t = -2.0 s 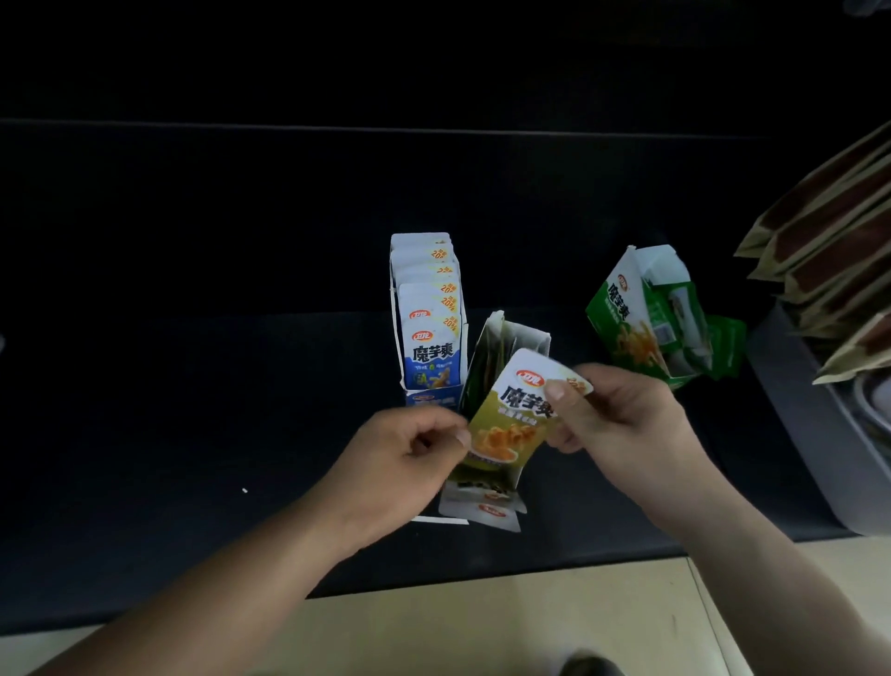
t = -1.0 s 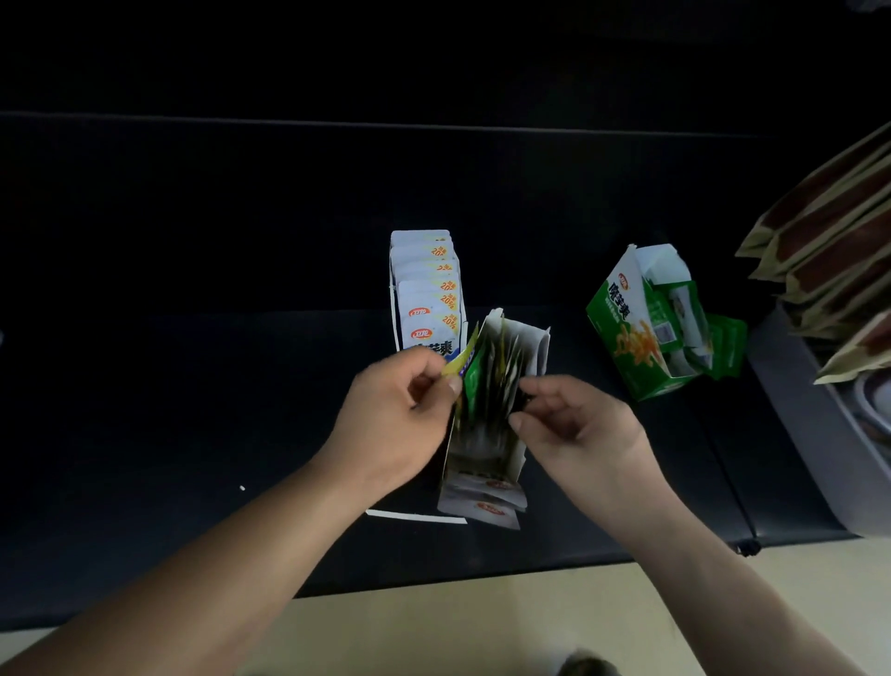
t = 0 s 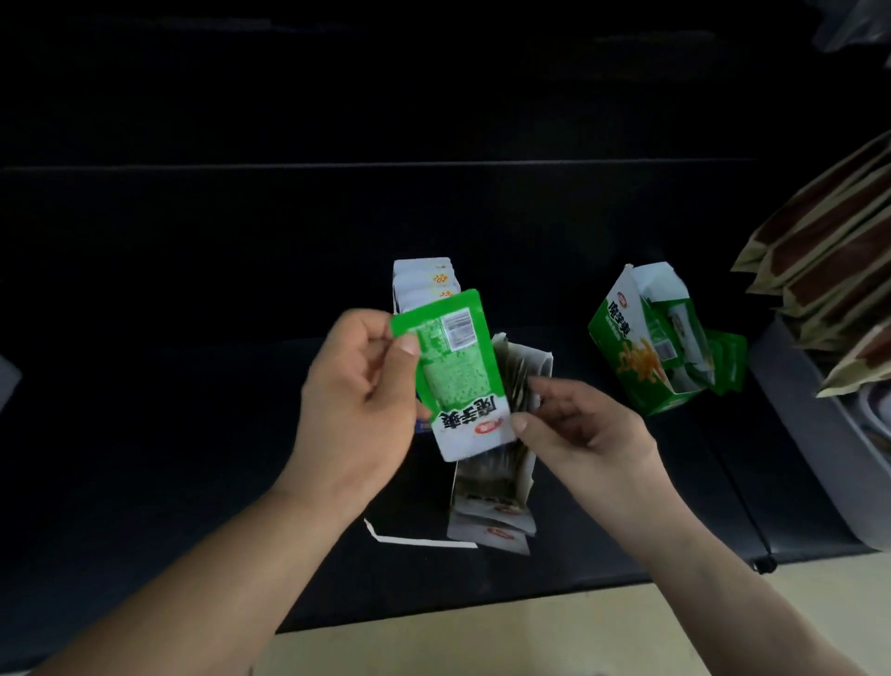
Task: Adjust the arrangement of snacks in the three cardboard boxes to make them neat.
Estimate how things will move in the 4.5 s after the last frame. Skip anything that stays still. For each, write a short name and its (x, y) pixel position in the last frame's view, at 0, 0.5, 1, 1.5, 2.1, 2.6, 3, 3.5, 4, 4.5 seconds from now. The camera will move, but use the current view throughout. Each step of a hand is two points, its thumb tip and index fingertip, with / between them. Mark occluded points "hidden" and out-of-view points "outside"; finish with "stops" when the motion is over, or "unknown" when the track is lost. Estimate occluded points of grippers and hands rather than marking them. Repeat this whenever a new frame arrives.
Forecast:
yellow cardboard snack box: (507, 432) (502, 424) (502, 424) (502, 424) (502, 424) (502, 424) (502, 424) (511, 423) (526, 434) (526, 434)
green snack packet: (454, 374) (673, 336) (741, 364) (659, 370) (765, 302) (708, 344) (706, 362) stops
yellow snack packet: hidden hidden hidden hidden hidden hidden (470, 401) (446, 416) (524, 403) (497, 474)
left hand: (406, 337)/(413, 342) (496, 409)/(497, 382) (516, 416)/(522, 391) (507, 424)/(509, 394) (498, 434)/(504, 400) (486, 425)/(492, 391) (466, 421)/(478, 424) (420, 390)/(422, 370) (454, 463)/(466, 454) (464, 424)/(473, 422)
right hand: (517, 419)/(529, 382) (687, 364)/(684, 382) (765, 388)/(754, 400) (685, 387)/(683, 397) (781, 327)/(808, 324) (686, 374)/(707, 321) (496, 443)/(511, 398) (513, 417)/(546, 376) (568, 384)/(578, 394) (502, 477)/(504, 472)

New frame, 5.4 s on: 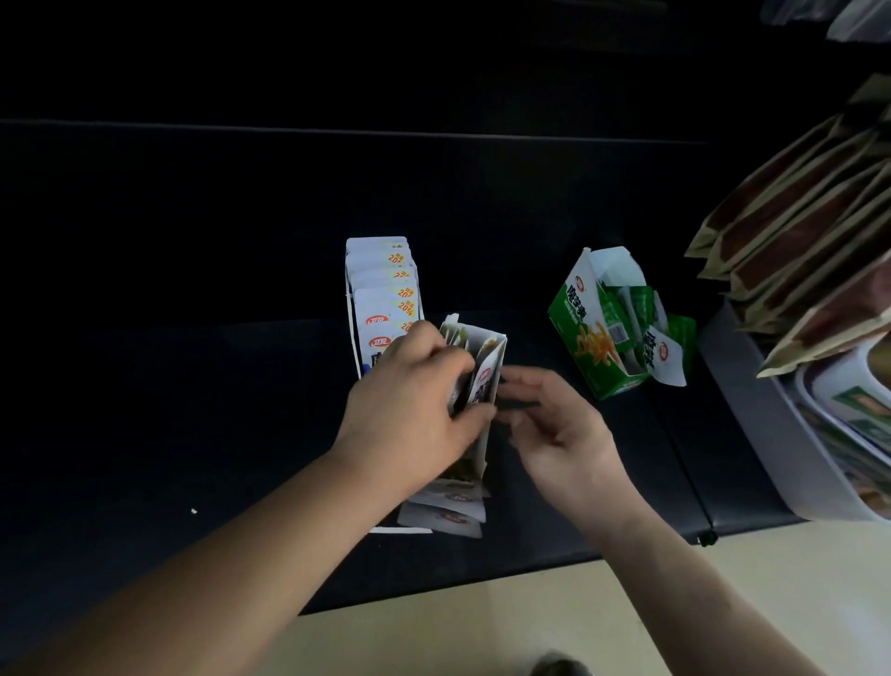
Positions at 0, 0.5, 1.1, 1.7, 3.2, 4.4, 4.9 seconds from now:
yellow snack packets: (482, 379) (451, 376) (440, 409) (460, 430) (469, 455) hidden hidden
yellow snack packet: hidden hidden hidden hidden (466, 381) (474, 456) hidden
left hand: (490, 403)/(465, 373) (419, 345)/(418, 372) (406, 380)/(407, 372) (418, 464)/(443, 457) (441, 459)/(430, 486) (464, 458)/(458, 473) (435, 409)/(447, 415)
right hand: (517, 423)/(497, 379) (504, 416)/(511, 361) (484, 395)/(472, 390) (492, 424)/(489, 438) (481, 366)/(478, 339) (469, 365)/(452, 323) (504, 363)/(502, 365)

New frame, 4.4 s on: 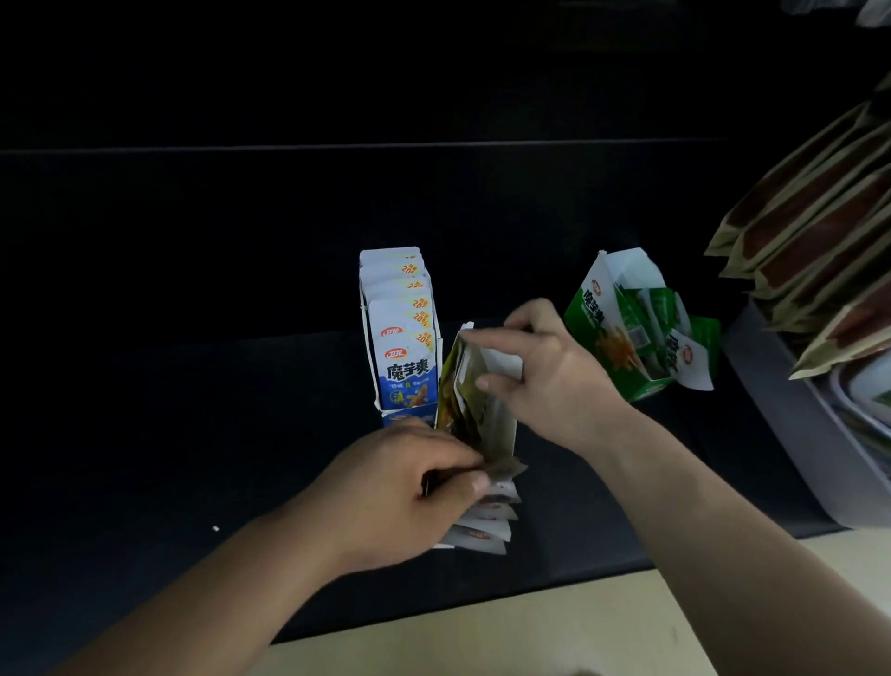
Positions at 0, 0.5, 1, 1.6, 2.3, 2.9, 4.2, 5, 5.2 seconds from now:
yellow snack packet: (476, 390) (490, 390) (503, 395) (516, 351) (506, 349) (485, 447) hidden hidden hidden
yellow snack packet: hidden hidden hidden (481, 433) (465, 426) (477, 462) hidden hidden hidden
yellow snack packet: hidden hidden hidden hidden hidden (474, 397) (486, 432) hidden hidden
yellow snack packet: hidden hidden hidden hidden hidden hidden (471, 386) (476, 396) (489, 402)
left hand: (484, 469)/(478, 484) (453, 420)/(465, 425) (464, 403)/(472, 402) (450, 442)/(458, 428) (440, 400)/(457, 407) (471, 582)/(462, 446) (453, 444)/(455, 425) (462, 428)/(471, 465) (462, 435)/(448, 482)
right hand: (485, 373)/(467, 331) (522, 370)/(520, 372) (544, 359)/(527, 373) (548, 352)/(548, 350) (536, 359)/(540, 357) (532, 453)/(490, 429) (501, 430)/(517, 446) (488, 381)/(510, 371) (513, 388)/(511, 334)

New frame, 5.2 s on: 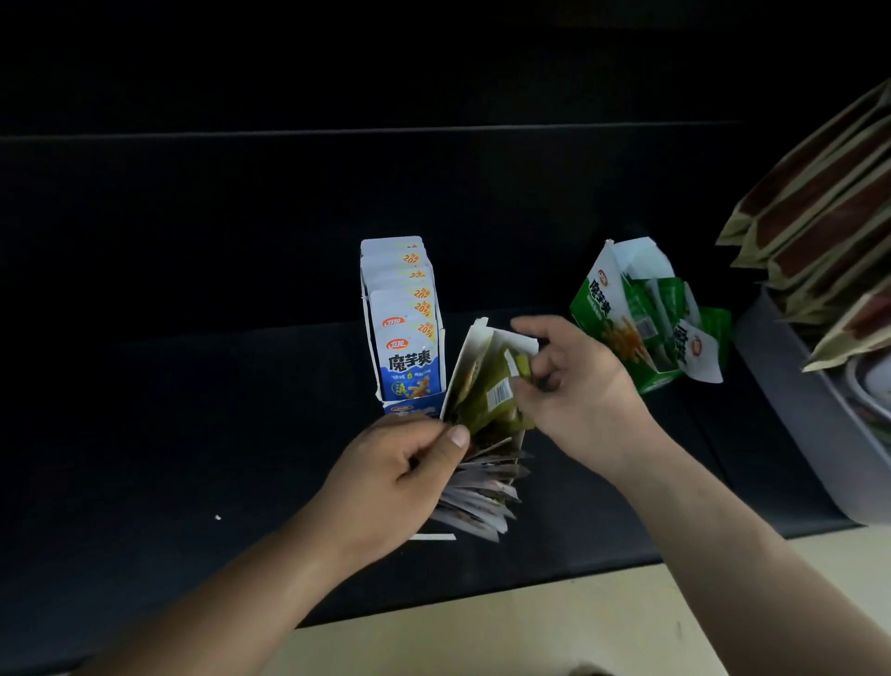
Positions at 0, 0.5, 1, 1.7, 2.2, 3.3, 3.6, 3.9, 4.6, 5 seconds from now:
yellow snack packet: (491, 394) (541, 371) (462, 346) (489, 390) hidden hidden hidden hidden hidden hidden
yellow snack packet: hidden hidden hidden hidden (491, 390) (510, 336) (505, 355) (486, 376) (483, 430) (483, 430)
yellow snack packet: hidden hidden hidden hidden hidden hidden hidden (532, 329) (546, 326) (493, 337)
left hand: (463, 428)/(449, 476) (467, 453)/(489, 434) (444, 384)/(460, 380) (456, 457)/(460, 424) (429, 452)/(471, 453) (457, 350)/(477, 382) (473, 362)/(474, 376) (463, 374)/(480, 357) (426, 431)/(473, 402) (455, 377)/(477, 362)
right hand: (517, 381)/(514, 325) (595, 352)/(592, 339) (518, 380)/(524, 326) (496, 392)/(486, 371) (559, 392)/(525, 371) (539, 366)/(573, 352) (539, 389)/(580, 308) (548, 362)/(545, 326) (553, 351)/(573, 358) (512, 358)/(526, 338)

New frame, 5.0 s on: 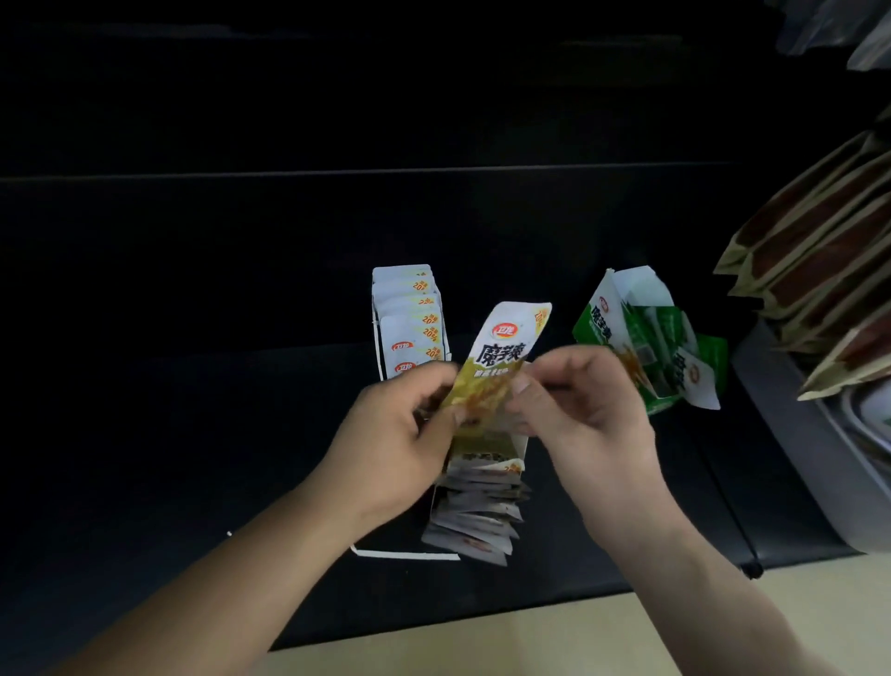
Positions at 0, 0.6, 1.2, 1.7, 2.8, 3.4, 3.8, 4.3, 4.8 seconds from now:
yellow cardboard snack box: (487, 439) (487, 439) (488, 440) (510, 429) (483, 354) stops
green cardboard snack box: (631, 332) (631, 332) (631, 332) (631, 332) (631, 332) (670, 344) (583, 449) (565, 452) (559, 436)
yellow snack packet: (497, 365) (485, 441) hidden hidden hidden hidden hidden hidden hidden
left hand: (460, 403)/(482, 389) (421, 556)/(463, 422) (483, 443)/(457, 408) (482, 442)/(481, 396) (465, 445)/(462, 408) (561, 454)/(563, 409) (553, 542)/(540, 476) (586, 548)/(545, 481) (557, 420)/(520, 412)
right hand: (515, 387)/(528, 368) (527, 446)/(514, 416) (508, 449)/(538, 408) (490, 471)/(513, 422) (515, 394)/(543, 352) (623, 410)/(635, 372) (557, 565)/(542, 548) (576, 496)/(584, 434) (549, 543)/(570, 406)

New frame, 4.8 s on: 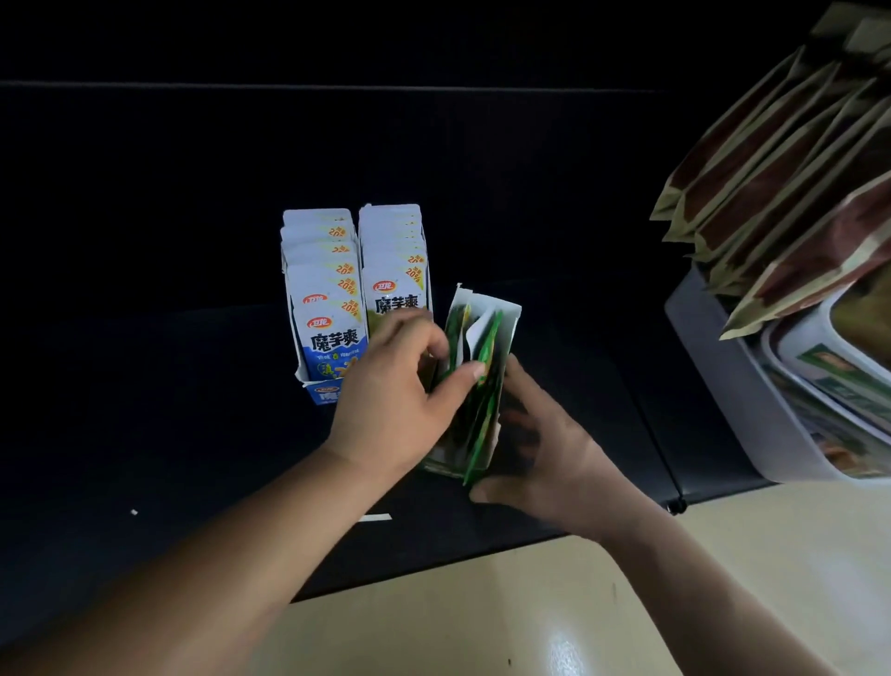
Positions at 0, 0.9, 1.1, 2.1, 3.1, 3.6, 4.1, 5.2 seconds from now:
green snack packet: hidden hidden (448, 410) (407, 383) (460, 449) stops
green snack packet: hidden hidden hidden hidden (443, 375) (422, 361) (418, 344) (499, 412)
left hand: (479, 368)/(441, 362) (458, 440)/(422, 436) (456, 440)/(441, 430) (386, 325)/(408, 330) (446, 412)/(433, 411) (407, 364)/(391, 383) (424, 367)/(401, 378) (423, 423)/(448, 395)
right hand: (474, 495)/(498, 355) (462, 435)/(481, 357) (474, 397)/(495, 362) (460, 425)/(481, 346) (458, 475)/(455, 454) (474, 404)/(453, 382) (461, 438)/(451, 374) (512, 382)/(523, 385)

